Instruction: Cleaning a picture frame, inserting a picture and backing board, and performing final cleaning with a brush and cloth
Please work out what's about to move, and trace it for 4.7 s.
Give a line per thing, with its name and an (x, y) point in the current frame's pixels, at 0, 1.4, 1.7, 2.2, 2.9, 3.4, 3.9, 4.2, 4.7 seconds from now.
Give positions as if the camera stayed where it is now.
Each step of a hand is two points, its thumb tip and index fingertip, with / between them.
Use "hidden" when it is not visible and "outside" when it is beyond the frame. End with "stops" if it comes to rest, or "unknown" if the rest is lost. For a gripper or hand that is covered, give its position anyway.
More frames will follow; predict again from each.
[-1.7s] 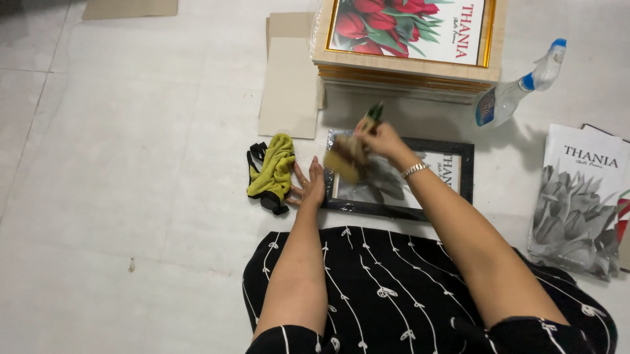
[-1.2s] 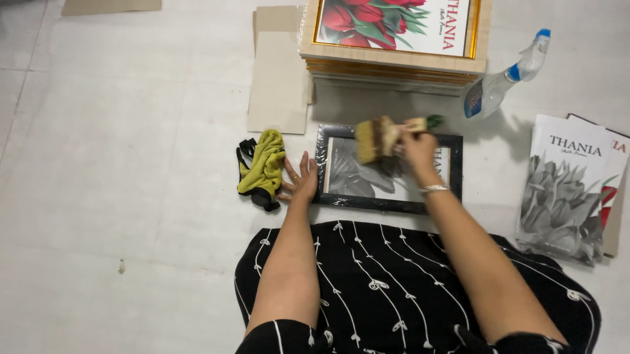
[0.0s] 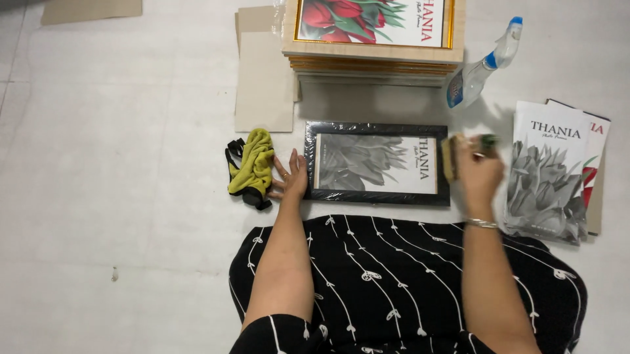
wide wooden paintbrush: (465, 153) (456, 159) (495, 130) (471, 145) (476, 149) stops
clear spray bottle with blue nozzle: (477, 74) (477, 74) (477, 74) (477, 74) (496, 111) (478, 192) (427, 192) (448, 168) (487, 80)
right hand: (461, 145)/(468, 146) (458, 155)/(463, 147) (485, 152)/(486, 136) (471, 140)/(474, 134) (511, 100)/(525, 73) (449, 166)/(452, 166) (390, 172)/(402, 177) (422, 136)/(431, 133) (487, 66)/(511, 54)

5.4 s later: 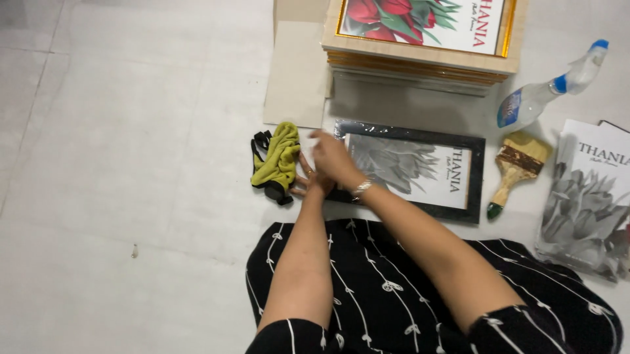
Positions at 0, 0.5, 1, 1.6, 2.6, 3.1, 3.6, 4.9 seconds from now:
yellow-green cloth with black trim: (277, 161) (292, 143) (356, 189) (393, 189) (371, 162) (412, 167) (399, 166) (354, 172)
left hand: (338, 175)/(330, 162) (337, 172)/(322, 152) (323, 153)/(315, 148) (326, 155)/(317, 149) (325, 156)/(316, 151) (325, 159)/(315, 152) (325, 159)/(315, 152) (324, 154)/(316, 150)
right hand: (316, 149)/(308, 137) (294, 133)/(304, 127) (343, 191)/(336, 170) (391, 177)/(405, 170) (372, 158)/(378, 149) (418, 155)/(417, 140) (403, 153)/(403, 138) (343, 166)/(335, 148)

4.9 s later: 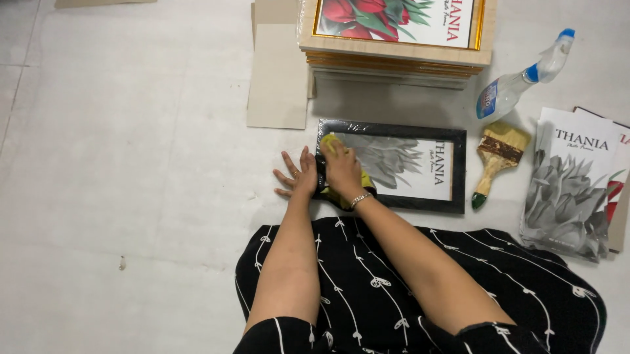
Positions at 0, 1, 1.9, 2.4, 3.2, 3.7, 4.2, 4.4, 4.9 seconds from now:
yellow-green cloth with black trim: (342, 169) (355, 177) (420, 191) (352, 185) (349, 190) (430, 178) (356, 160) (336, 166) (442, 176)
left hand: (311, 153)/(303, 150) (311, 153)/(303, 149) (307, 165)/(276, 158) (306, 170)/(276, 156) (316, 169)/(272, 161) stops
right hand: (330, 163)/(322, 146) (347, 169)/(339, 153) (410, 197)/(393, 181) (331, 175)/(334, 172) (333, 193)/(317, 174) (434, 167)/(431, 153) (349, 148)/(346, 132) (326, 156)/(314, 140) (448, 167)/(455, 148)

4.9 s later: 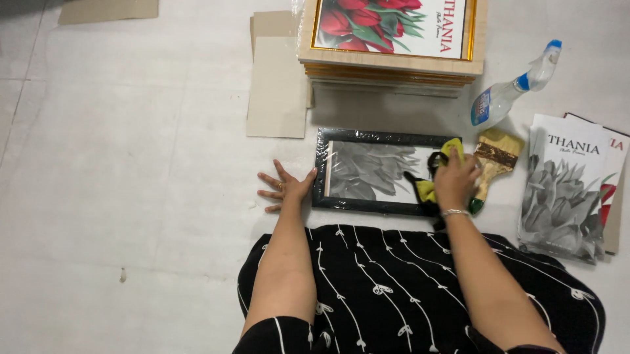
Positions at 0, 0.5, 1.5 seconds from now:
yellow-green cloth with black trim: (441, 177) (339, 168) (352, 167)
right hand: (447, 168)/(453, 149) (329, 159)/(319, 144) (345, 162)/(341, 142)

